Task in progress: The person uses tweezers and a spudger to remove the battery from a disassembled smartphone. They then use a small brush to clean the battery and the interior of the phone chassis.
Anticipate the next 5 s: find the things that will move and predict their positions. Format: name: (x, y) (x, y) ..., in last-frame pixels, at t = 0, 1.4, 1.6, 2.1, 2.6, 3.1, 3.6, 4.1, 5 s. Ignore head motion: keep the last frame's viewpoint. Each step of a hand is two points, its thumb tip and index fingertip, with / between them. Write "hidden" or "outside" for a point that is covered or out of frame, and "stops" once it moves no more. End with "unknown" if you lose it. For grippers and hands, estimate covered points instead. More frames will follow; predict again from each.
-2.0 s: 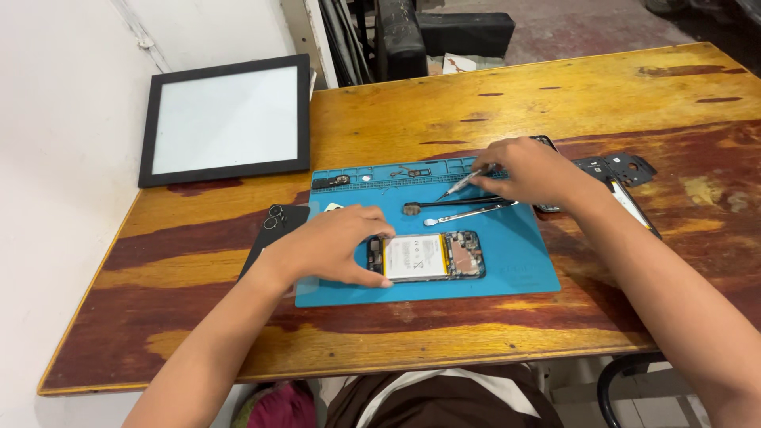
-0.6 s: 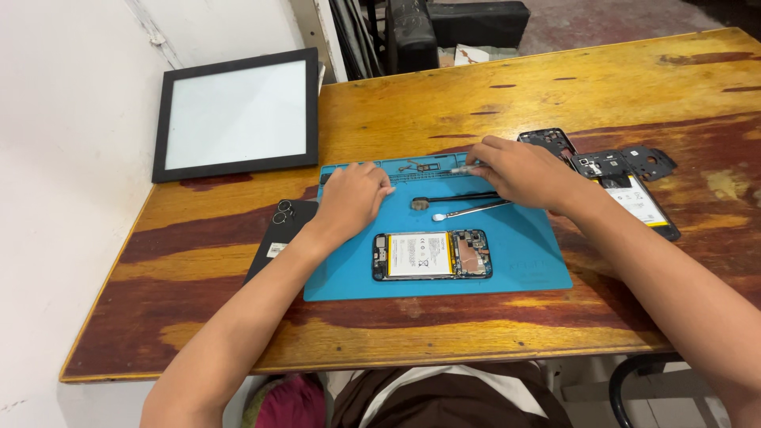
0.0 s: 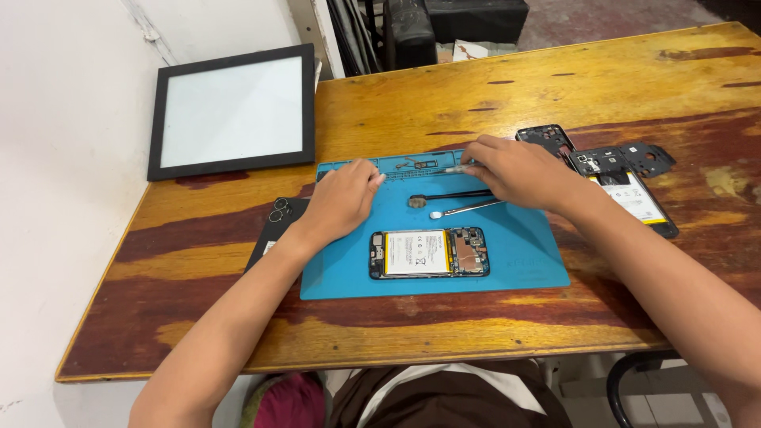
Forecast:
flat metal spudger: (467, 208) (467, 208) (464, 210) (469, 211) (466, 208) (467, 212) (471, 212) (478, 210) (473, 235)
open smartphone chassis with circuit board: (428, 253) (427, 253) (429, 253) (428, 254) (429, 252) (432, 251) (431, 252) (411, 249) (411, 249)
white battery with yellow ends: (417, 252) (417, 252) (417, 252) (417, 252) (417, 252) (417, 252) (417, 252) (402, 248) (401, 247)
left hand: (381, 180)/(370, 184) (383, 291)/(396, 226) (381, 292)/(391, 230) (384, 286)/(379, 245) (383, 305)/(374, 254) (413, 337)/(367, 277) (411, 289)/(399, 231) (404, 280)/(398, 229) (405, 278)/(400, 227)
right hand: (467, 171)/(467, 162) (480, 203)/(474, 194) (485, 217)/(474, 205) (488, 213)/(473, 202) (479, 211)/(474, 204) (483, 213)/(473, 206) (483, 224)/(479, 211) (466, 226)/(469, 223) (468, 246)/(450, 240)

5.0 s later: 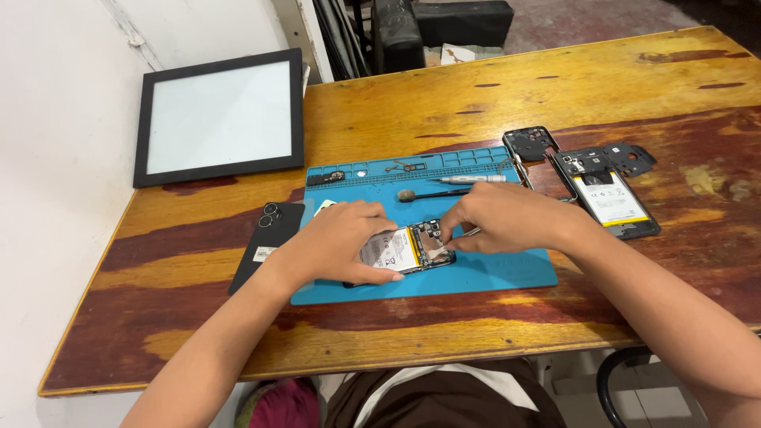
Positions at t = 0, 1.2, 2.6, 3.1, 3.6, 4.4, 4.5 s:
flat metal spudger: (461, 238) (454, 238) (453, 174) (447, 195) (426, 197) (408, 204) (406, 206)
white battery with yellow ends: (391, 251) (391, 250) (387, 219) (389, 225) (384, 213) (390, 222) (390, 223)
left hand: (395, 282)/(390, 230) (401, 285)/(388, 231) (360, 176)/(413, 207) (369, 186)/(413, 216) (395, 212)/(403, 199) (401, 222)/(406, 209) (399, 221)/(404, 210)
right hand: (457, 249)/(439, 243) (449, 250)/(440, 246) (447, 173)/(451, 152) (427, 208)/(455, 194) (438, 205)/(425, 195) (431, 215)/(405, 200) (432, 218)/(402, 203)

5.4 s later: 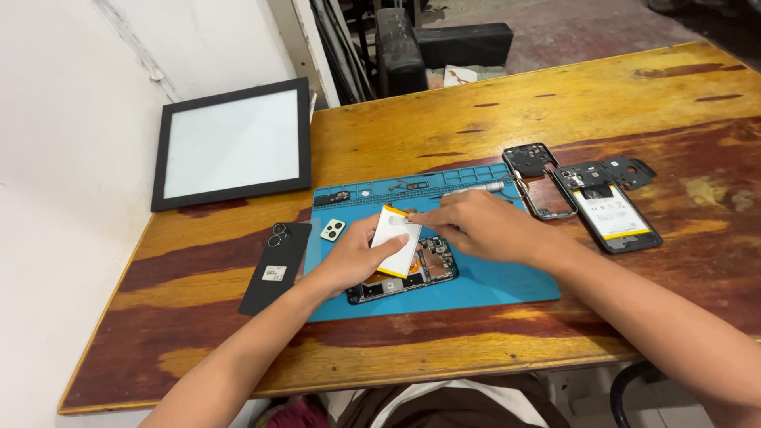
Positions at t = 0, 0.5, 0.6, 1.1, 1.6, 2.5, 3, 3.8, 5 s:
flat metal spudger: (410, 219) (413, 217) (411, 217) (409, 218) (412, 226) (437, 223) (430, 228) (434, 199) (431, 222)
white battery with yellow ends: (396, 241) (397, 242) (397, 242) (397, 241) (397, 242) (397, 241) (396, 241) (402, 247) (397, 266)
left hand: (406, 239)/(408, 229) (407, 240)/(409, 231) (407, 239)/(411, 230) (408, 239)/(412, 230) (407, 239)/(412, 226) (408, 240)/(414, 226) (408, 241)/(412, 229) (413, 252)/(413, 242) (408, 276)/(423, 235)
right hand: (435, 231)/(407, 216) (438, 229)/(412, 215) (436, 229)/(409, 214) (429, 229)/(408, 212) (428, 236)/(407, 221) (433, 233)/(432, 226) (426, 235)/(430, 231) (451, 205)/(428, 194) (429, 227)/(426, 241)

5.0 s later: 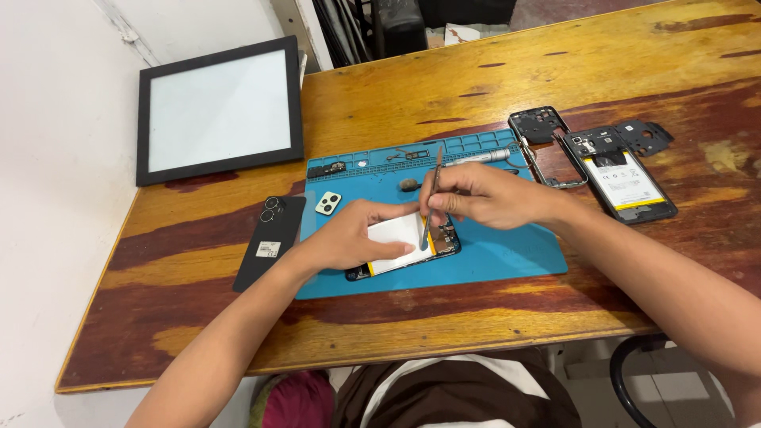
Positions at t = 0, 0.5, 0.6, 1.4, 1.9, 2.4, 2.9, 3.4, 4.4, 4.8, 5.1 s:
flat metal spudger: (433, 196) (439, 200) (439, 202) (446, 193) (451, 188) (440, 200) (435, 194) (426, 214) (424, 206) stops
white battery with yellow ends: (397, 243) (397, 243) (397, 242) (398, 242) (400, 245) (399, 247) (399, 249) (397, 252) stops
left hand: (409, 252)/(424, 209) (408, 253)/(423, 210) (409, 251)/(423, 209) (410, 252)/(424, 218) (412, 253)/(429, 216) (416, 254)/(425, 223) (416, 254)/(427, 228) (417, 258)/(430, 233) (416, 257)/(423, 235) stops
right hand: (431, 201)/(428, 216) (439, 206)/(432, 221) (439, 207)/(433, 222) (454, 184)/(422, 187) (432, 208)/(439, 235) (428, 226)/(433, 240) (424, 226)/(430, 240) (418, 240)/(429, 252) (416, 237)/(426, 247) stops

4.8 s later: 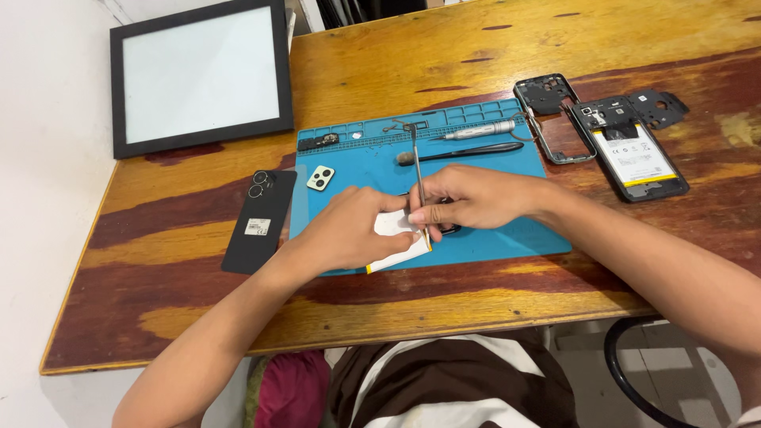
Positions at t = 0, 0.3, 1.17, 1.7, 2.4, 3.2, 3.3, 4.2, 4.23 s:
flat metal spudger: (421, 187) (420, 185) (424, 178) (424, 185) (420, 193) (429, 157) (438, 141) (434, 168) (430, 171)
white battery with yellow ends: (396, 239) (395, 239) (396, 238) (395, 239) (395, 238) (395, 237) (398, 235) (383, 176) (383, 177)
left hand: (414, 238)/(420, 221) (413, 238)/(418, 220) (412, 239)/(421, 215) (414, 239)/(422, 218) (412, 239)/(419, 220) (413, 244)/(422, 207) (409, 241)/(424, 200) (349, 137)/(400, 136) (349, 136)/(401, 136)
right hand: (412, 220)/(424, 229) (412, 219)/(423, 227) (416, 210)/(424, 222) (417, 216)/(425, 227) (414, 225)/(426, 235) (421, 187)/(438, 210) (434, 155)/(451, 190) (429, 174)/(451, 164) (426, 178)/(447, 168)

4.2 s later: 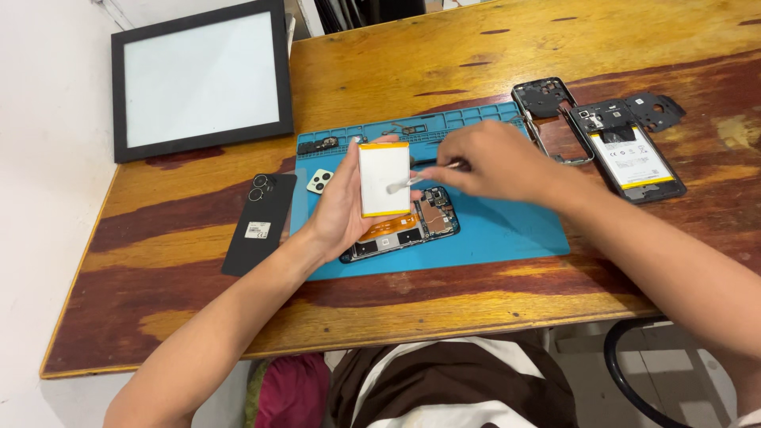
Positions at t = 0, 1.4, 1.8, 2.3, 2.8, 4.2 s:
left hand: (351, 140)/(401, 139) (357, 142)/(411, 152) (342, 142)/(392, 136) (336, 142)/(385, 134) (342, 142)/(390, 138) (339, 142)/(386, 141)
right hand: (426, 180)/(447, 171) (434, 199)/(455, 176) (434, 193)/(457, 174) (430, 187)/(451, 178) (433, 189)/(451, 177) (429, 192)/(449, 190)

